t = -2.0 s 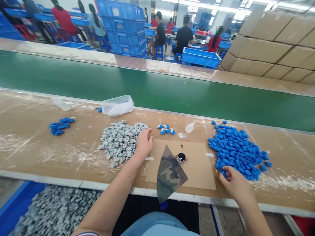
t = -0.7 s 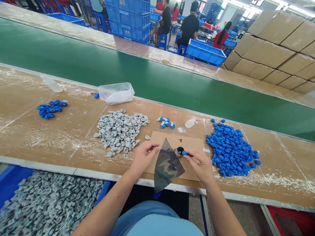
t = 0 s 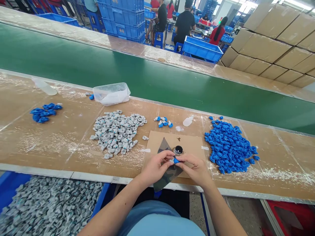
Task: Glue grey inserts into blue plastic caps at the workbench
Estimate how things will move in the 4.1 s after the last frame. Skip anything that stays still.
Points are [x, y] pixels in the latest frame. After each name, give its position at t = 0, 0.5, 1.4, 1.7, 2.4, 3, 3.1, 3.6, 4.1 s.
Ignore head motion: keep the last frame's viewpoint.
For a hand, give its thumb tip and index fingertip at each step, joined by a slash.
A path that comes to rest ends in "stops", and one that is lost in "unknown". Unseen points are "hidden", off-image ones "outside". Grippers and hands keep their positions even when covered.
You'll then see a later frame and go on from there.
blue plastic cap: [176, 160] [178, 153] hidden hidden hidden hidden hidden hidden hidden
grey insert: [172, 161] [175, 152] hidden hidden hidden hidden hidden hidden hidden
blue plastic cap: hidden hidden [205, 154] [189, 153] [183, 152] [175, 160] [175, 161] [176, 164] [163, 135]
grey insert: [145, 138] [145, 138] hidden hidden [160, 156] [171, 160] [171, 162] [172, 165] [160, 135]
left hand: [174, 162]/[175, 157] [176, 153]/[174, 149] [143, 139]/[150, 140] [142, 141]/[151, 140] [166, 160]/[164, 155] [174, 164]/[172, 156] [172, 166]/[173, 157] [173, 168]/[176, 161] [162, 138]/[160, 134]
right hand: [177, 162]/[174, 160] [187, 161]/[183, 156] [203, 155]/[202, 151] [190, 155]/[186, 151] [184, 153]/[182, 151] [177, 162]/[174, 159] [177, 164]/[174, 162] [178, 168]/[175, 166] [212, 154]/[210, 155]

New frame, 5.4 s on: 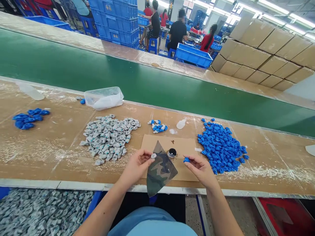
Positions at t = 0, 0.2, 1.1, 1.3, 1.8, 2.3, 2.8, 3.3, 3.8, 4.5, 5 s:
blue plastic cap: [187, 160] [186, 159] [176, 154] [176, 154] [170, 162] [172, 165] [172, 166] [153, 131] hidden hidden hidden
grey insert: [154, 156] [159, 159] [161, 159] [161, 159] [166, 162] [167, 166] [168, 168] [149, 132] hidden hidden hidden
blue plastic cap: hidden hidden hidden hidden hidden hidden hidden [204, 154] [196, 154] [180, 155] [176, 154]
left hand: [155, 159]/[152, 157] [162, 163]/[158, 159] [165, 162]/[161, 158] [165, 162]/[162, 158] [168, 164]/[167, 159] [168, 167]/[170, 163] [173, 169]/[170, 163] [151, 135]/[152, 131] [124, 155]/[128, 151] [160, 162]/[159, 159] [161, 164]/[163, 160]
right hand: [185, 163]/[182, 156] [185, 161]/[182, 156] [178, 156]/[174, 152] [178, 156]/[173, 152] [172, 165]/[169, 161] [173, 168]/[170, 166] [172, 169]/[169, 168] [205, 154]/[200, 151] [194, 157]/[192, 156] [179, 157]/[176, 153] [178, 156]/[174, 154]

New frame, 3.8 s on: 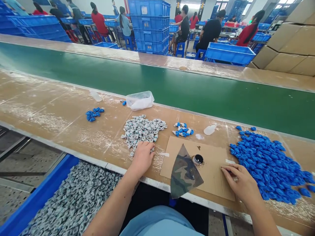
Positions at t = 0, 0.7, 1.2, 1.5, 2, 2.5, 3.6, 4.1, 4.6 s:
blue plastic cap: [227, 167] [208, 164] [203, 162] [203, 165] [196, 173] [187, 145] hidden hidden hidden
grey insert: hidden [181, 164] [185, 166] [189, 165] [191, 173] [183, 146] hidden hidden hidden
blue plastic cap: hidden hidden hidden hidden hidden [245, 173] [225, 165] [207, 163] [203, 161]
left hand: [152, 152]/[155, 149] [186, 166]/[184, 162] [187, 168]/[188, 165] [189, 168]/[189, 161] [194, 176]/[195, 168] [187, 147]/[184, 144] [152, 155]/[156, 154] [184, 169]/[184, 166] [184, 169]/[185, 166]
right hand: [225, 170]/[222, 168] [208, 166]/[204, 160] [205, 164]/[200, 161] [204, 168]/[201, 163] [197, 177]/[195, 174] [235, 163]/[231, 162] [224, 166]/[221, 162] [206, 164]/[203, 161] [205, 164]/[200, 158]

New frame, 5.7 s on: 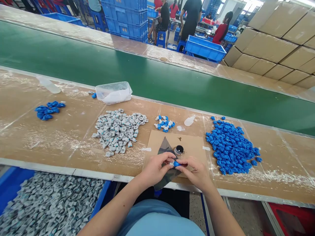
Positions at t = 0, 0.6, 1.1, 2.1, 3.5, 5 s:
blue plastic cap: [176, 164] [180, 162] [164, 129] hidden hidden hidden
grey insert: [172, 164] [176, 162] [161, 130] hidden hidden hidden
blue plastic cap: hidden hidden [216, 155] [205, 154] [185, 152] hidden
grey insert: hidden hidden hidden [140, 140] [168, 156] hidden
left hand: [173, 167]/[175, 160] [176, 164]/[177, 157] [162, 134]/[162, 129] [141, 143]/[146, 138] [171, 159]/[169, 155] [156, 134]/[155, 127]
right hand: [177, 166]/[175, 164] [181, 168]/[178, 163] [216, 156]/[212, 152] [204, 157]/[201, 152] [185, 154]/[183, 151] [213, 147]/[213, 146]

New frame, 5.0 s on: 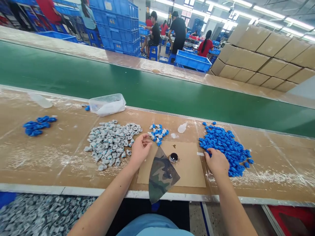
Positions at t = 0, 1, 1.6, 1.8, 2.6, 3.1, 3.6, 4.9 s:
blue plastic cap: [208, 152] [206, 156] [195, 161] [191, 162] [178, 158] [176, 164] [173, 170] [151, 136]
grey insert: hidden hidden hidden hidden [165, 167] [167, 166] [168, 172] [152, 138]
bunch of assembled blue and grey caps: [158, 133] [171, 100] [174, 107] stops
left hand: [150, 143]/[149, 136] [171, 102]/[167, 97] [135, 133]/[139, 131] [140, 132]/[145, 135] [166, 170]/[167, 167] [168, 170]/[167, 164] [173, 172]/[171, 168] [124, 149]/[127, 145]
right hand: [206, 151]/[206, 150] [207, 155]/[204, 153] [193, 163]/[192, 157] [189, 165]/[187, 158] [180, 160]/[175, 157] [178, 167]/[175, 162] [175, 174]/[171, 171] [199, 154]/[198, 151]

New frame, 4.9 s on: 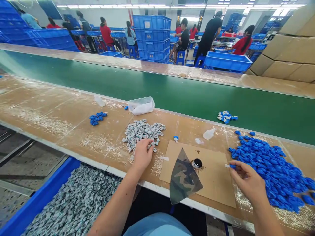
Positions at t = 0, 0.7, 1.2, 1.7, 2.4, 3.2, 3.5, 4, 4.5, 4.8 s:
blue plastic cap: [233, 167] [205, 166] [203, 165] [195, 171] [198, 175] [182, 139] stops
grey insert: [149, 146] [175, 159] [182, 166] [189, 171] [194, 175] [180, 141] stops
blue plastic cap: hidden hidden hidden hidden hidden [243, 170] [221, 170] [202, 166] [203, 168] [194, 173]
grey insert: hidden hidden hidden hidden hidden hidden hidden [172, 155] [182, 165] [188, 173]
left hand: [152, 145]/[154, 142] [178, 161]/[178, 158] [186, 168]/[185, 164] [192, 175]/[191, 167] [195, 176]/[193, 169] [157, 143]/[162, 139] [159, 140]/[163, 143] [175, 157]/[175, 153] [185, 169]/[186, 162] [190, 176]/[191, 167]
right hand: [229, 167]/[229, 164] [206, 168]/[202, 164] [204, 168]/[201, 166] [196, 175]/[192, 170] [202, 180]/[198, 175] [237, 166]/[238, 166] [217, 170]/[217, 168] [204, 168]/[200, 164] [204, 171]/[201, 167] [196, 176]/[193, 172]

